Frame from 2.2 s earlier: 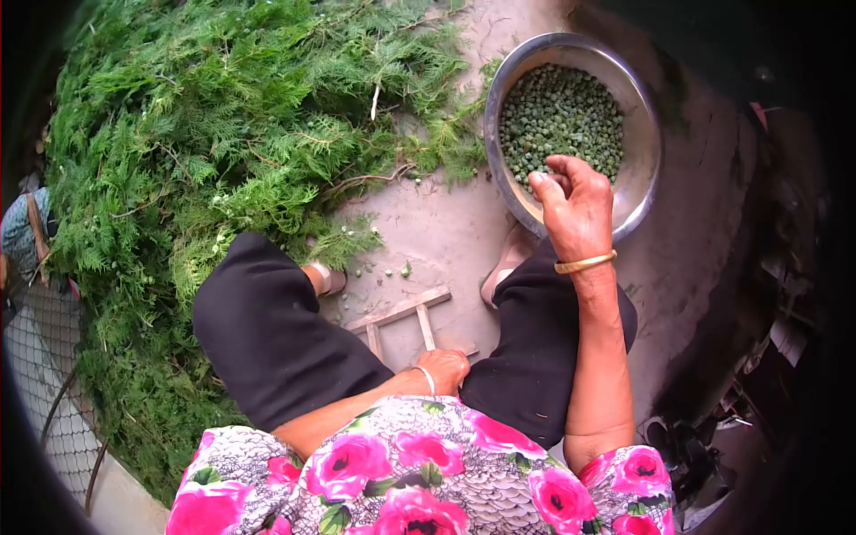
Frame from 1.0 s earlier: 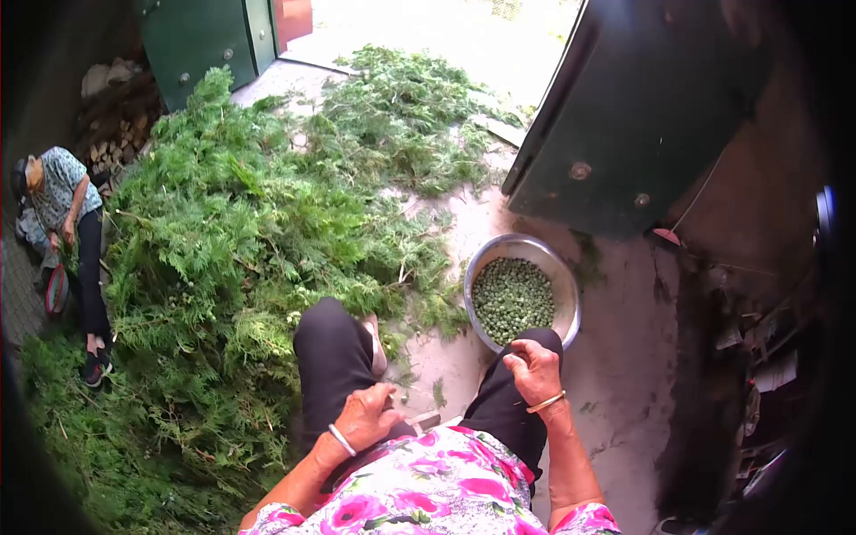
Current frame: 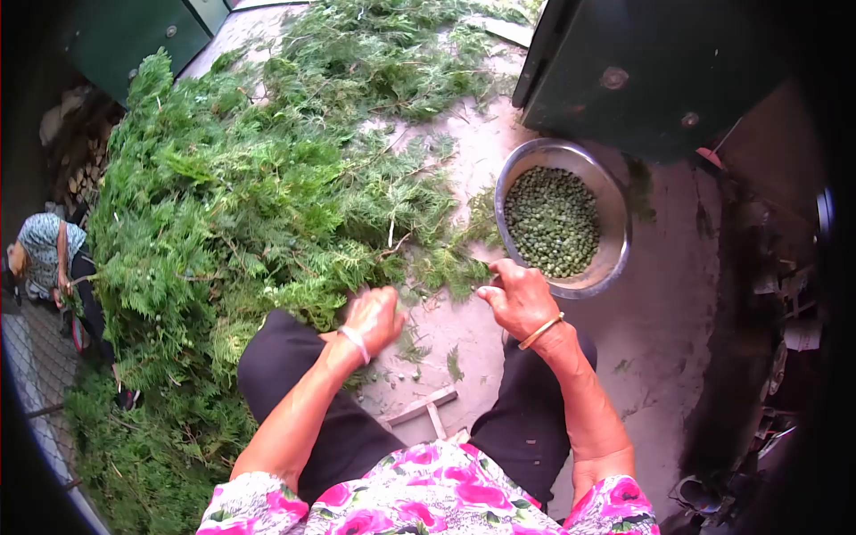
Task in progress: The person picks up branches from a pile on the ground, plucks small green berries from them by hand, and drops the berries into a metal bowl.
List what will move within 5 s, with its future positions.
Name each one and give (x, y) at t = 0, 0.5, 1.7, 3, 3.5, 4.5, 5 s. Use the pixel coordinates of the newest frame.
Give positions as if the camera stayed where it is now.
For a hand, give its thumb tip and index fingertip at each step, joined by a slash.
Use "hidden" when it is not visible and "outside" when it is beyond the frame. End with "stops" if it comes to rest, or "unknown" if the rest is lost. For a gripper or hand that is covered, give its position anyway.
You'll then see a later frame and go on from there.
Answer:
leafy cypress branch with pale stem: hidden (418, 210) (397, 236) hidden hidden hidden hidden
small cypress sprig: (452, 265) (452, 265) (452, 265) (472, 264) (448, 264) (430, 258) (371, 288)
left hand: (403, 312)/(388, 309) (420, 230)/(404, 188) (382, 282)/(393, 254) (482, 240)/(472, 237) (421, 303)/(410, 299) (427, 249)/(432, 239) (379, 240)/(400, 226)
right hand: (485, 288)/(496, 277) (467, 292)/(465, 278) (489, 250)/(506, 244) (500, 275)/(496, 253) (495, 296)/(493, 270) (495, 289)/(504, 269) (490, 271)/(504, 258)

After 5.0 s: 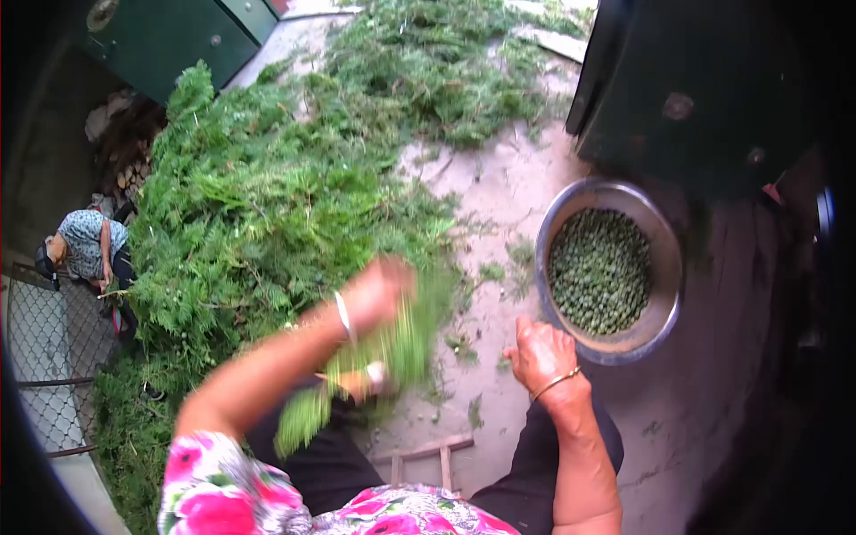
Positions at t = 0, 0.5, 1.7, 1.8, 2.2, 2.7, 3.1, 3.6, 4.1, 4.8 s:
bunch of cypress branches: hidden (413, 271) (396, 272) (387, 230) (387, 213) (423, 409) hidden hidden hidden hidden
handful of cypress foliage: hidden hidden hidden hidden hidden hidden hidden (418, 307) (401, 304) (330, 204)
cypress branch with crooked stem and berries: hidden hidden hidden hidden hidden hidden hidden hidden (411, 312) (390, 233)
left hand: (393, 300)/(417, 287) (410, 266)/(410, 227) (387, 282)/(387, 274) (367, 229)/(367, 217) (351, 201)/(356, 188) (414, 379)/(431, 376) (378, 49)/(377, 40) (418, 323)/(415, 272) (389, 290)/(394, 286) (329, 197)/(321, 179)
right hand: (509, 350)/(527, 337) (496, 352)/(497, 334) (503, 366)/(504, 353) (498, 363)/(507, 351) (512, 345)/(531, 333) (517, 346)/(538, 336) (505, 348)/(523, 334) (508, 359)/(509, 331) (506, 363)/(506, 334) (492, 318)/(511, 292)

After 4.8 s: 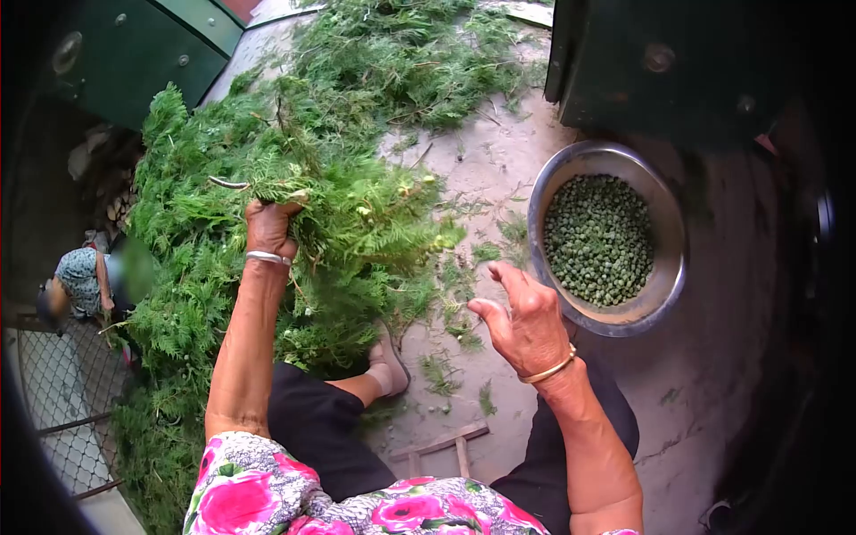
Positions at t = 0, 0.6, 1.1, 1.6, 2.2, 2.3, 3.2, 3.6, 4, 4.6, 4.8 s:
handful of cypress foliage: (301, 207) (311, 196) (243, 136) (356, 311) hidden hidden hidden hidden hidden hidden hidden
cypress branch with crooked stem and berries: (368, 227) (396, 290) (442, 307) (506, 346) (462, 283) (459, 281) (418, 273) (455, 300) (449, 305) (408, 293) (410, 287)
left hand: (299, 200)/(289, 183) (318, 182)/(313, 168) (239, 133)/(233, 130) (338, 267)/(348, 251) (378, 290)/(376, 281) (405, 309)/(401, 293) (409, 251)/(414, 257) (452, 281)/(452, 292) (449, 297)/(438, 303) (406, 262)/(409, 274) (398, 248)/(407, 255)
right hand: (480, 306)/(497, 276) (459, 304)/(461, 293) (505, 328)/(509, 326) (524, 344)/(524, 345) (491, 300)/(500, 296) (487, 297)/(495, 291) (470, 273)/(486, 250) (475, 276)/(480, 240) (478, 277)/(472, 271) (480, 273)/(479, 283) (467, 287)/(468, 293)

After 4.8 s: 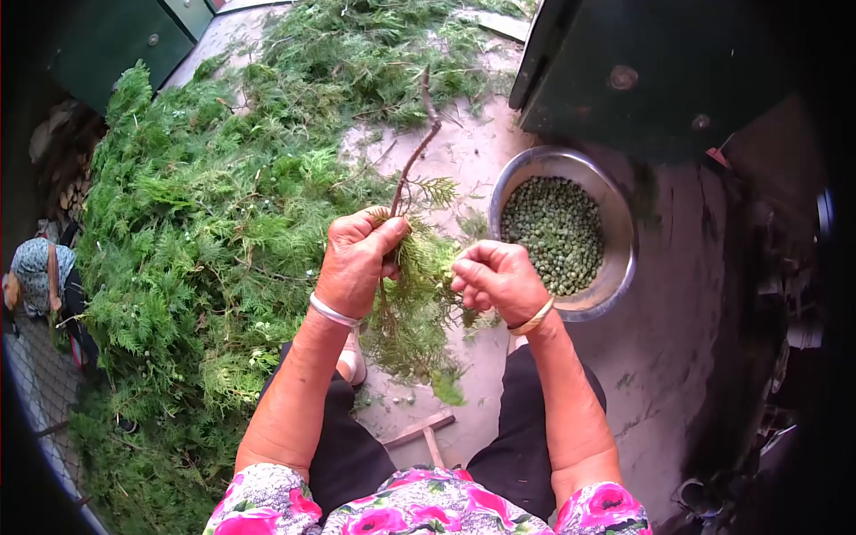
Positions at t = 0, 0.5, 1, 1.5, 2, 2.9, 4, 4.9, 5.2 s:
cypress branch with crooked stem and berries: (408, 261) (426, 271) (408, 267) (420, 256) (428, 264) (409, 317) (413, 296) stops
left hand: (401, 223)/(408, 229) (427, 231)/(432, 235) (372, 205)/(379, 209) (390, 244)/(362, 229) (439, 295)/(440, 260) (441, 299)/(425, 308) (424, 299)/(417, 291) (431, 310)/(432, 298) (426, 307)/(425, 294)
right hand: (460, 261)/(459, 268) (438, 307)/(450, 288) (479, 257)/(478, 251) (492, 245)/(491, 241) (467, 256)/(466, 251) (575, 230)/(578, 220) (555, 231)/(553, 224) (485, 276)/(475, 273) (497, 261)/(496, 263)

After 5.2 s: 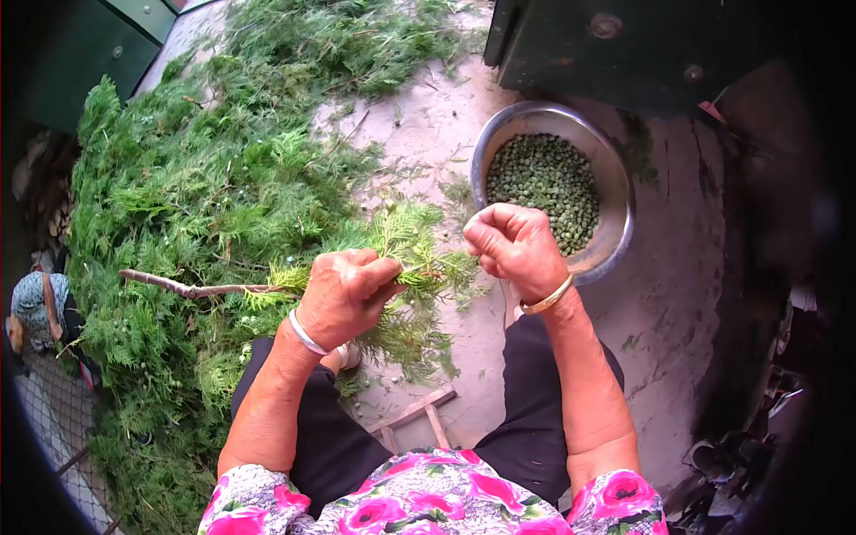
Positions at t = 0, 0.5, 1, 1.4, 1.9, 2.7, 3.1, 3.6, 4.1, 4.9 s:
cypress branch with crooked stem and berries: (388, 278) (394, 273) (374, 274) (374, 269) (397, 275) (378, 292) (320, 301) (331, 307) (302, 317) (285, 339)
left hand: (396, 289)/(393, 275) (401, 293)/(402, 283) (375, 259)/(367, 248) (362, 241)/(370, 247) (393, 259)/(378, 283) (354, 250)/(347, 279) (320, 226)/(333, 275) (347, 232)/(360, 280) (339, 242)/(346, 280) (292, 257)/(310, 284)
right hand: (472, 231)/(471, 234) (444, 267)/(447, 262) (485, 228)/(472, 223) (430, 248)/(420, 251) (407, 263)/(401, 242) (536, 193)/(518, 197) (475, 237)/(466, 218) (446, 253)/(445, 236) (505, 226)/(509, 213) (643, 381)/(646, 384)

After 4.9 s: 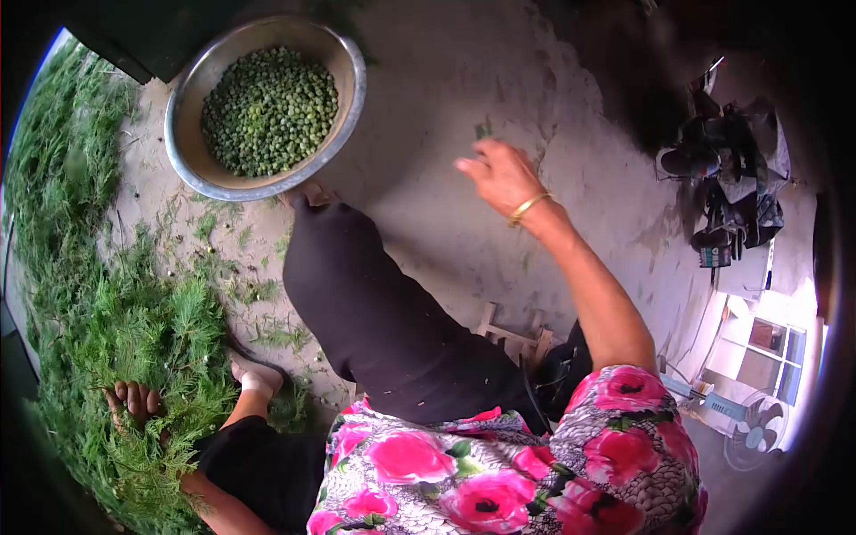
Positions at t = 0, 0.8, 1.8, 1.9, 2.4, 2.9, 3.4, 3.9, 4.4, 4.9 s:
small wooden stool: (511, 342) (519, 340) outside stops
cypress branch with crooked stem and berries: (150, 435) (185, 533) outside outside outside (219, 525) (231, 524) (239, 484) (240, 496) (249, 456)
handful of green berries: hidden hidden hidden hidden hidden hidden hidden outside outside (241, 519)
left hand: (105, 386)/(122, 390) (90, 468)/(121, 481) (116, 517)/(131, 530) (125, 523)/(141, 533) outside/(177, 508) outside outside outside (267, 522)/(265, 510) (226, 517)/(230, 511)
right hand: (460, 165)/(477, 162) (523, 344)/(527, 336) (497, 301)/(498, 285) (447, 292)/(448, 268) outside (233, 521)/(236, 519) (269, 515)/(261, 516) (271, 487)/(265, 488) (275, 497)/(268, 503) (269, 454)/(267, 453)

